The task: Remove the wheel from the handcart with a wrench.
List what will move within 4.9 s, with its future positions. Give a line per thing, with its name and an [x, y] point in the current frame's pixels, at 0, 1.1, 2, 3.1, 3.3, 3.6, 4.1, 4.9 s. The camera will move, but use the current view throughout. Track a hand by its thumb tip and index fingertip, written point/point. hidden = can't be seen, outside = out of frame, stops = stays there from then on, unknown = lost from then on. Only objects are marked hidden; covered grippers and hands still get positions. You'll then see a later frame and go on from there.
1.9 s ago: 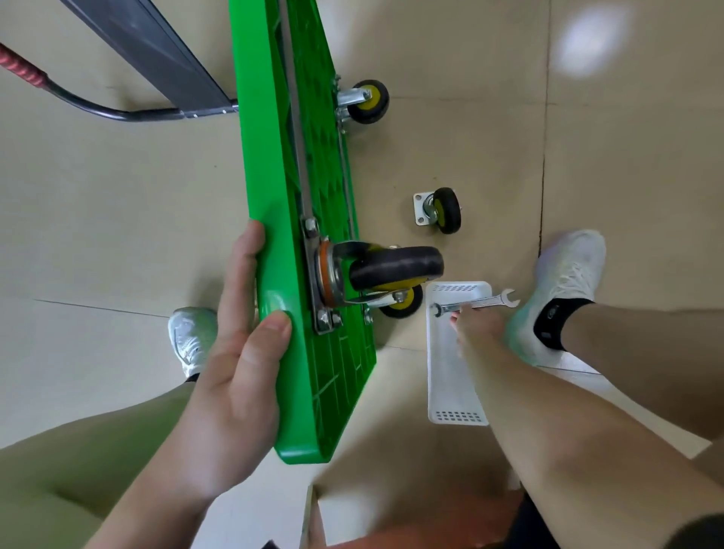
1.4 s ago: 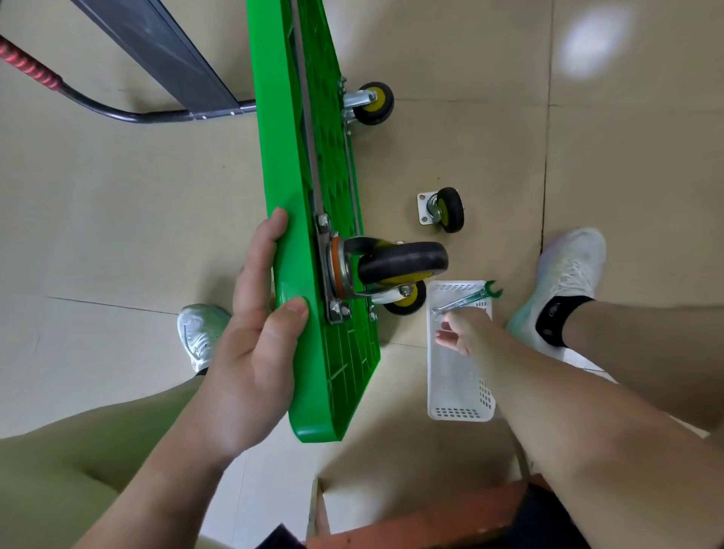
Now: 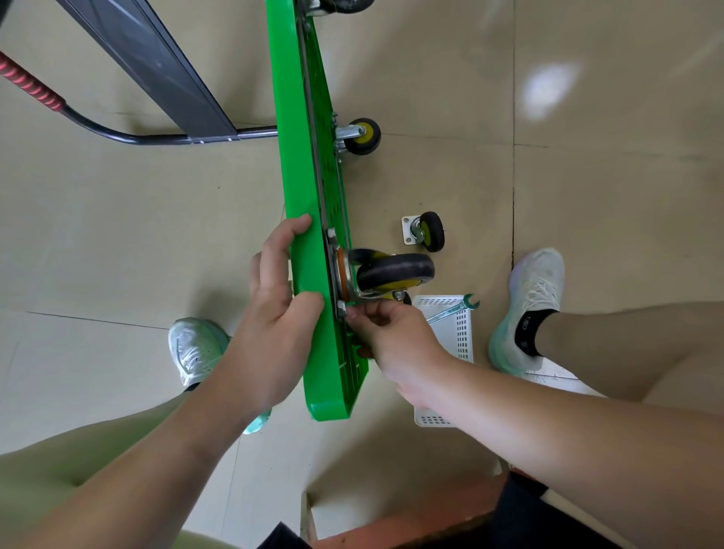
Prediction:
green handcart: [311, 192] [310, 192] [309, 193] [310, 194] [310, 192] [310, 191] [317, 194] [299, 170]
small metal nut: [350, 312] hidden hidden hidden hidden [362, 313] [434, 356] [453, 469]
right hand: [345, 311]/[342, 316] [343, 317]/[336, 312] [342, 317]/[341, 310] [343, 319]/[342, 308] [345, 315]/[343, 310] [362, 321]/[358, 310] [433, 351]/[434, 346] [334, 294]/[330, 325]

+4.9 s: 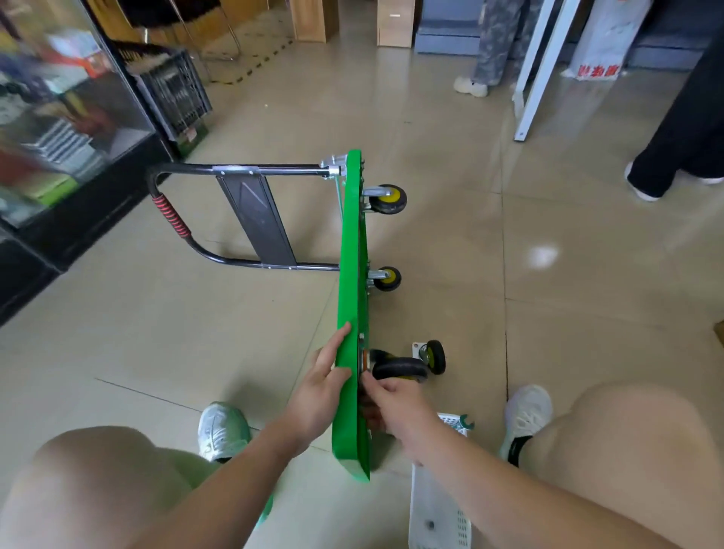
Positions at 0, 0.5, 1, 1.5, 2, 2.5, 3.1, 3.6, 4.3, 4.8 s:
left hand: [345, 363]/[353, 321] [342, 374]/[349, 339] stops
right hand: [358, 374]/[352, 397] [357, 375]/[353, 389] [364, 383]/[356, 398] [360, 377]/[355, 394] [364, 385]/[355, 394] [356, 371]/[353, 396] [358, 383]/[350, 387] [355, 374]/[350, 382] [428, 445]/[431, 449] [444, 402]/[441, 399]

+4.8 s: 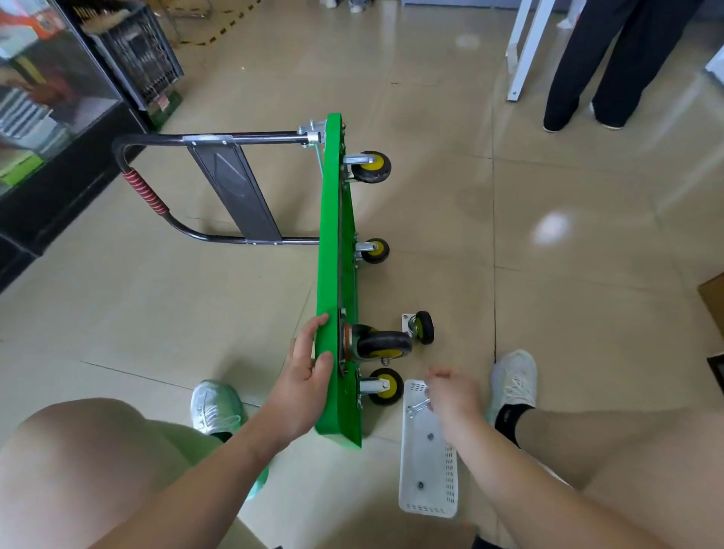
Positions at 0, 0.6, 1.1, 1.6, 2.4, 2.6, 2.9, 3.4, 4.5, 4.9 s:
small metal nut: [343, 311] [342, 311] [344, 310] [344, 311] [344, 312] [345, 312] [345, 312] [345, 313] [400, 424] [417, 458]
left hand: [323, 347]/[328, 318] [333, 335]/[329, 304] [339, 333]/[331, 300] [339, 333]/[332, 300] [337, 335]/[328, 303] [337, 335]/[329, 302] [338, 335]/[329, 303] [338, 334]/[330, 301] [340, 333]/[333, 305] [345, 335]/[334, 302]
right hand: [429, 373]/[426, 371] [346, 301]/[356, 321] [342, 303]/[342, 308] [341, 307]/[340, 302] [338, 307]/[337, 303] [341, 302]/[341, 311] [339, 304]/[339, 312] [340, 309]/[336, 309] [438, 439]/[439, 430] [433, 446]/[435, 453]

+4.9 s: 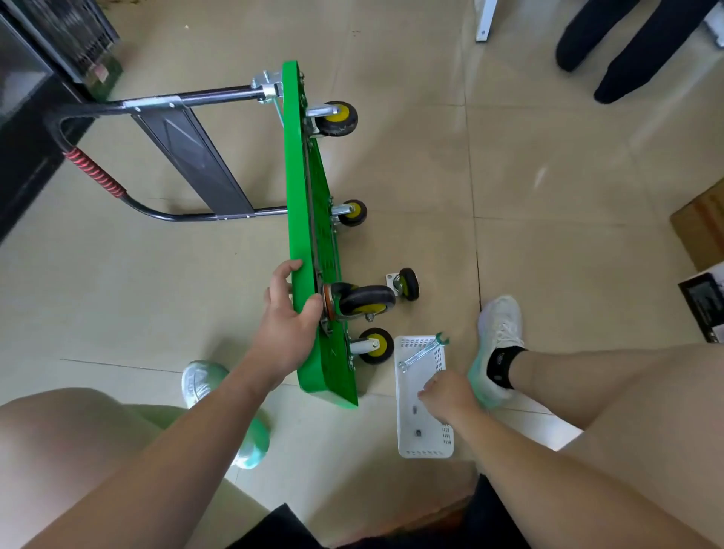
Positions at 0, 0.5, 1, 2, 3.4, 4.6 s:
green handcart: [310, 230] [305, 212] [300, 194] [299, 199] stops
left hand: [323, 291]/[308, 258] [304, 268]/[303, 234] [310, 259]/[306, 216] stops
right hand: [426, 393]/[428, 399] [378, 276]/[374, 276] [325, 273]/[339, 291] [322, 284]/[326, 282] [319, 282]/[324, 286] [327, 298]/[326, 297]

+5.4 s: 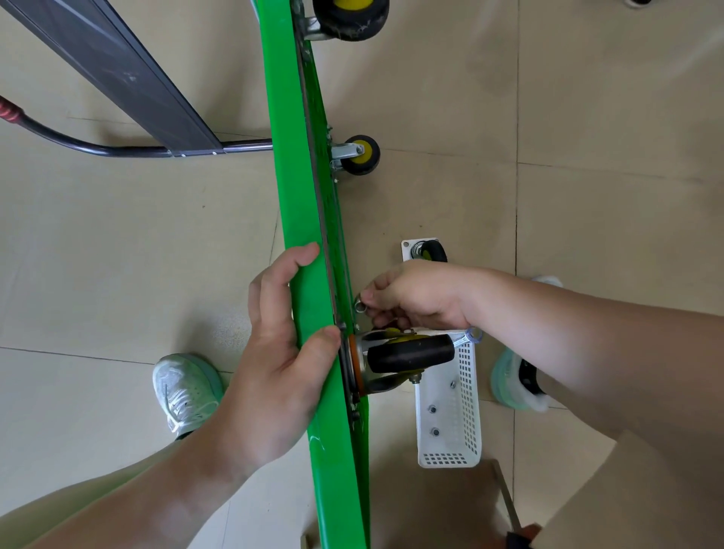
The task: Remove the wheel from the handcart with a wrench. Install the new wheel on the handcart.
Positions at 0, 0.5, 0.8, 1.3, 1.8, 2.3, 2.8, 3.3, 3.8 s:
green handcart: [308, 215] [323, 267] [330, 320] [335, 308] [320, 305] [324, 286] [323, 277] [332, 277] [326, 257]
black and yellow swivel caster wheel: [402, 357] [402, 357] [402, 357] [402, 357] [402, 357] [380, 351] [383, 349] [412, 340] [430, 281]
small metal nut: [361, 304] [421, 381] [447, 413] [445, 431] [442, 449] stops
left hand: [328, 331]/[315, 249] [353, 403]/[342, 336] [364, 444]/[344, 364] [355, 423]/[344, 360] [380, 433]/[393, 352] [394, 443]/[369, 320] [375, 433]/[367, 311] [400, 426]/[373, 303] [371, 328]/[347, 213]
right hand: [361, 300]/[363, 308] [449, 356]/[449, 360] [451, 415]/[449, 408] [451, 417]/[447, 412] [463, 358]/[463, 329] [373, 409]/[356, 325] [381, 397]/[362, 336] [403, 385]/[390, 326] [413, 310]/[424, 278]

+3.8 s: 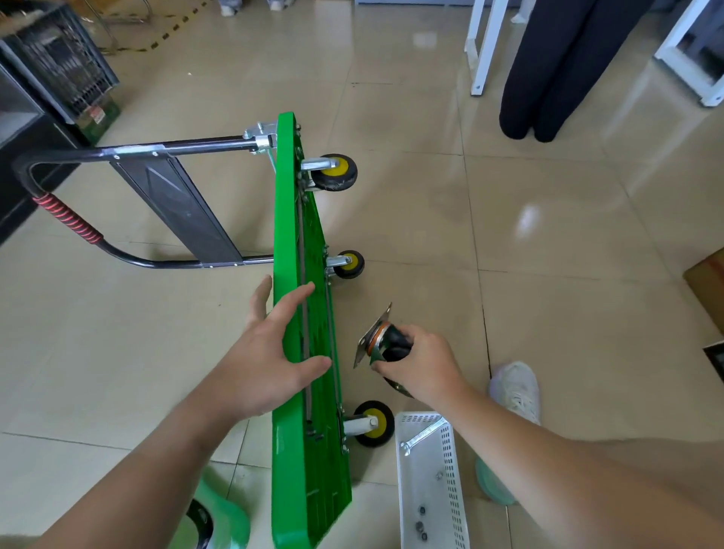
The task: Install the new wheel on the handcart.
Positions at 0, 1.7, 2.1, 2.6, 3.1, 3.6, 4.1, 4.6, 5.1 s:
green handcart: [299, 306] [294, 252] [295, 256] [293, 258] [296, 298] [293, 326] [296, 319] [297, 317] [299, 311]
black and yellow swivel caster wheel: [388, 344] [359, 344] [366, 348] stops
black and yellow swivel caster wheel: [400, 387] [400, 387] [406, 342] [405, 350] [412, 322] [390, 366] [366, 380] [359, 383] [352, 388]
left hand: [328, 358]/[314, 279] [323, 296]/[307, 228] [320, 298]/[305, 230] [318, 301]/[301, 231] [314, 340]/[287, 274] [318, 417]/[282, 327] [322, 420]/[284, 327] [319, 425]/[284, 332] [319, 426]/[287, 329]
right hand: [374, 366]/[384, 342] [359, 344]/[365, 347] [400, 334]/[412, 321] [399, 346]/[404, 346] [412, 336]/[414, 324] [396, 414]/[391, 356] [377, 425]/[361, 371] [367, 424]/[351, 377] [367, 418]/[341, 360]

